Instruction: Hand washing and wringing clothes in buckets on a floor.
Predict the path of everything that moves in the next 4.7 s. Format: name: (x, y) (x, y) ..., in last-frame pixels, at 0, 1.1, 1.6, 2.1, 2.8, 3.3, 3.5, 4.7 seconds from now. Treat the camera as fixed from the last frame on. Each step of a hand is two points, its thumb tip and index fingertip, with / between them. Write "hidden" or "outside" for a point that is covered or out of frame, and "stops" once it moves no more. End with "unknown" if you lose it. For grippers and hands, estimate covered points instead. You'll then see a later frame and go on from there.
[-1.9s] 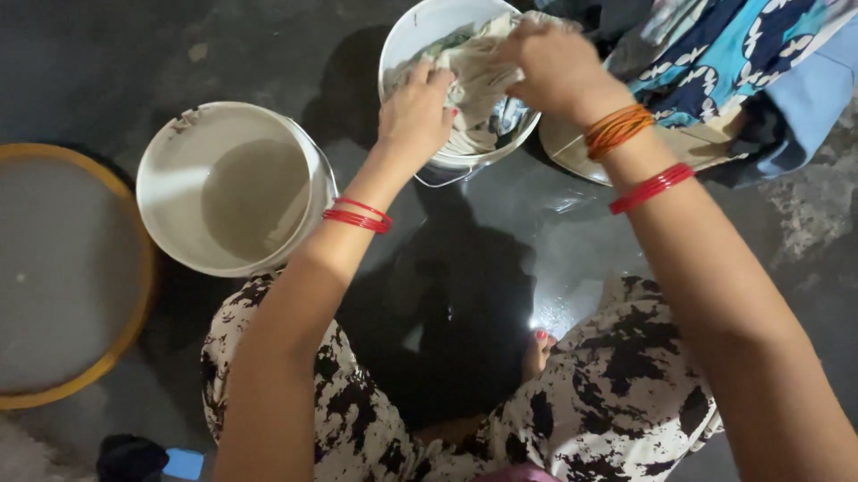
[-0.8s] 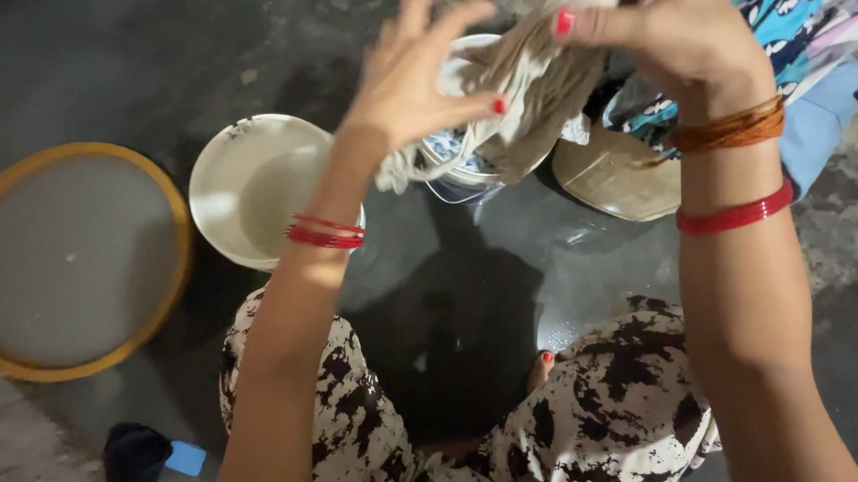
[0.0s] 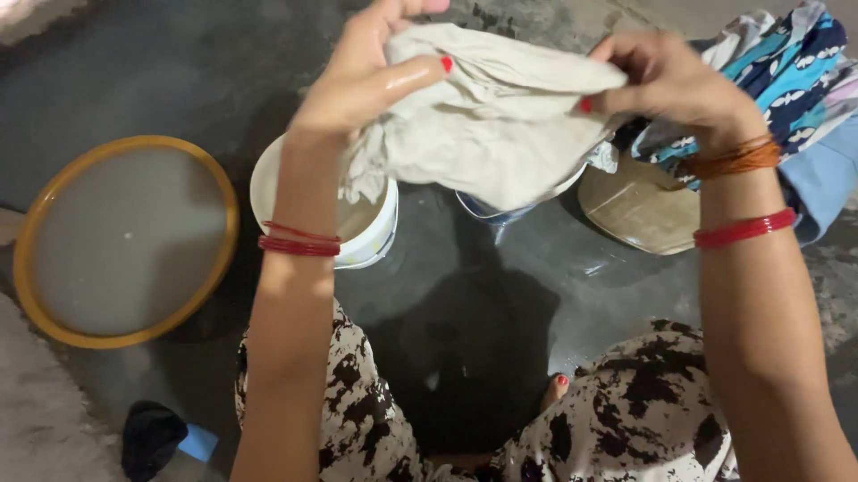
cream garment: (489, 114) (465, 129) (473, 216) (498, 31) (580, 62) (525, 126) (529, 120) (500, 100)
turquoise and navy patterned cloth: (784, 80) (784, 80) (784, 80) (784, 80) (784, 80) (766, 93) (767, 90) (775, 35)
left hand: (432, 53)/(435, 12) (379, 13)/outside (384, 209)/(395, 208) outside outside (554, 178)/(547, 160) (563, 174)/(550, 154) (626, 104)/(635, 115)
right hand: (594, 111)/(582, 82) (593, 115)/(605, 91) (592, 234)/(582, 222) outside (580, 53)/(595, 0) (763, 36)/(774, 7) (771, 49)/(851, 15) outside

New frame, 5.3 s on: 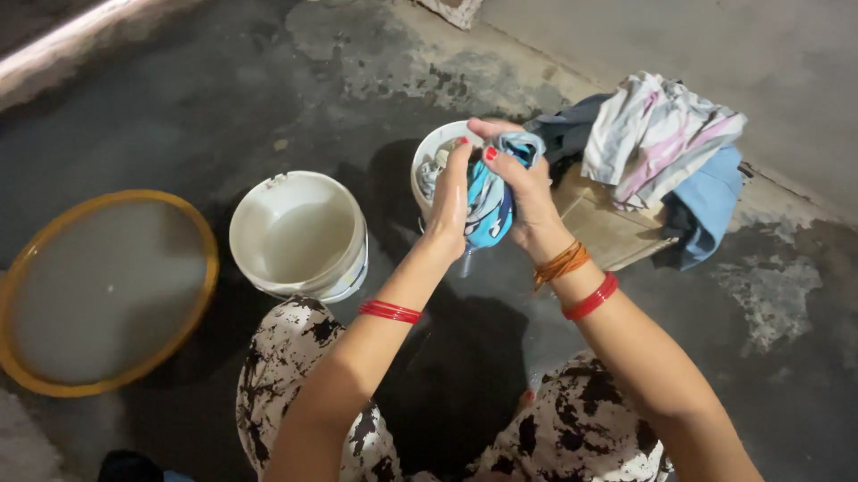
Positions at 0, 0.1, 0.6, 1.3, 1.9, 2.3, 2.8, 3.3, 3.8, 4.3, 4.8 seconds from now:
turquoise and navy patterned cloth: (492, 194) (490, 196) (465, 181) (486, 183) (480, 186) (501, 188) (515, 242) (502, 215) (451, 285) hidden hidden
left hand: (463, 147)/(489, 147) (463, 147)/(483, 147) (455, 202)/(448, 185) (493, 249)/(474, 197) (484, 200)/(467, 167) (504, 215)/(477, 169) (467, 190)/(522, 211) (510, 229)/(519, 225) (486, 335)/(482, 327) (508, 332)/(506, 326) (510, 329)/(512, 323)
right hand: (491, 153)/(486, 127) (491, 153)/(485, 140) (481, 168)/(473, 159) (505, 162)/(499, 119) (524, 170)/(509, 165) (549, 165)/(517, 155) (488, 230)/(507, 222) (510, 184)/(503, 186) (421, 296)/(449, 291) (414, 274)/(432, 275) (407, 255)/(433, 260)

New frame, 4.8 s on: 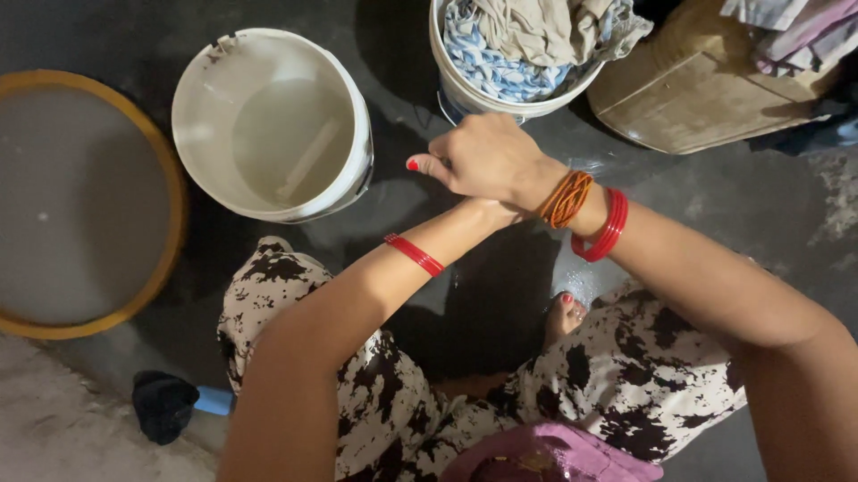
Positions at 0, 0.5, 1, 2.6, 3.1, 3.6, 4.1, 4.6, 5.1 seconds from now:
white, grey and pink striped cloth: (794, 29) (794, 29) (794, 29) (805, 11) outside (601, 65) outside (628, 41) (664, 30)
left hand: (540, 235)/(542, 227) (481, 255)/(487, 246) (478, 262)/(488, 254) (540, 128)/(545, 94) (548, 14)/(587, 14) (522, 46)/(547, 59) (500, 36)/(512, 60) (497, 60)/(523, 14) (503, 38)/(565, 49)
right hand: (414, 169)/(450, 170) (424, 158)/(454, 168) (423, 164)/(452, 173) outside outside outside outside outside (583, 51)/(626, 24)

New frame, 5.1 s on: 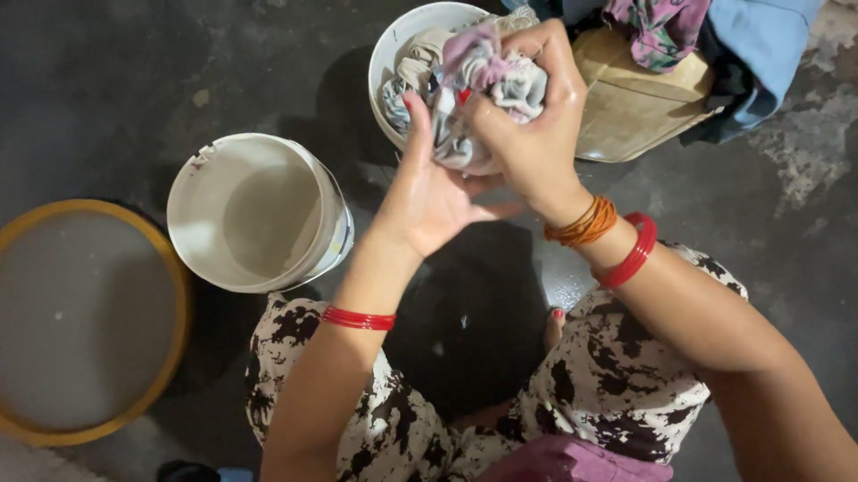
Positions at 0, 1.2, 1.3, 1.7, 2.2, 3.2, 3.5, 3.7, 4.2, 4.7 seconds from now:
white, grey and pink striped cloth: (485, 96) (430, 236) (429, 235) hidden hidden (401, 77) (388, 62) (389, 59) (380, 55) (361, 66)
pink and green floral cloth: (654, 27) (654, 27) (654, 27) (654, 27) (654, 27) (654, 27) (654, 27) (633, 20) (627, 2) outside
light blue garment: (761, 51) (761, 51) (761, 51) (761, 51) (761, 51) (761, 51) (761, 51) (761, 51) outside hidden
left hand: (412, 104)/(474, 96) (511, 252)/(507, 248) (503, 246)/(500, 243) (511, 246)/(508, 243) (520, 245)/(515, 241) (378, 93)/(373, 57) (438, 93)/(420, 50) (443, 110)/(424, 67) (437, 112)/(414, 56) (483, 107)/(469, 66)
right hand: (479, 100)/(504, 76) (434, 250)/(466, 219) (429, 246)/(459, 225) (435, 224)/(443, 223) (434, 228)/(438, 227) (469, 43)/(468, 21) (563, 28)/outside (638, 32)/outside outside outside

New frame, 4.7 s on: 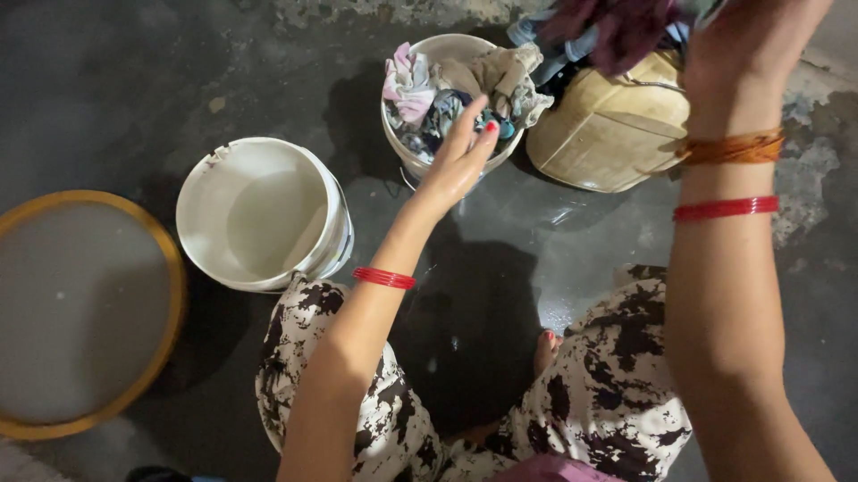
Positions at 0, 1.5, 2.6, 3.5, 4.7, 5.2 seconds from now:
pink and green floral cloth: (623, 27) (454, 108) (458, 124) (443, 157) (450, 150) (434, 170)
left hand: (495, 127)/(483, 92) (469, 135)/(468, 129) (475, 116)/(472, 80) (477, 138)/(497, 163) (482, 120)/(490, 158) (463, 116)/(500, 159)
right hand: outside (527, 43)/(526, 54) (488, 75)/(498, 65) (482, 116)/(472, 94) (493, 100)/(500, 74) (498, 149)/(491, 107)

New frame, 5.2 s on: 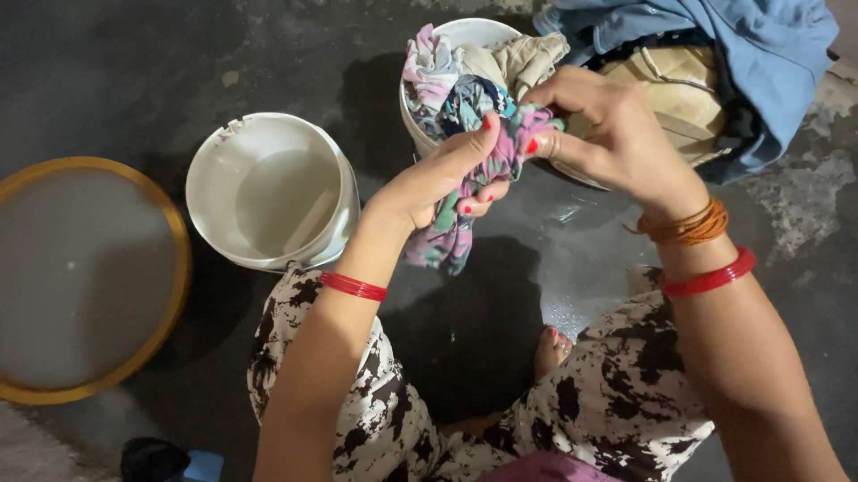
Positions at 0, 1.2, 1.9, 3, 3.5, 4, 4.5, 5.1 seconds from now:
pink and green floral cloth: (480, 174) (484, 165) (486, 167) (480, 188) (479, 184) (481, 183) (480, 123) (425, 115)
left hand: (493, 117)/(524, 163) (490, 179)/(488, 158) (478, 164)/(477, 157) (469, 159)/(467, 165) (469, 156)/(468, 158) (470, 156)/(471, 153) (475, 127)/(460, 99) (435, 99)/(438, 113)
right hand: (525, 152)/(520, 109) (495, 146)/(509, 146) (496, 158)/(503, 146) (478, 227)/(476, 213) (470, 223)/(462, 187) (471, 220)/(465, 184) (491, 148)/(508, 92) (469, 155)/(451, 110)

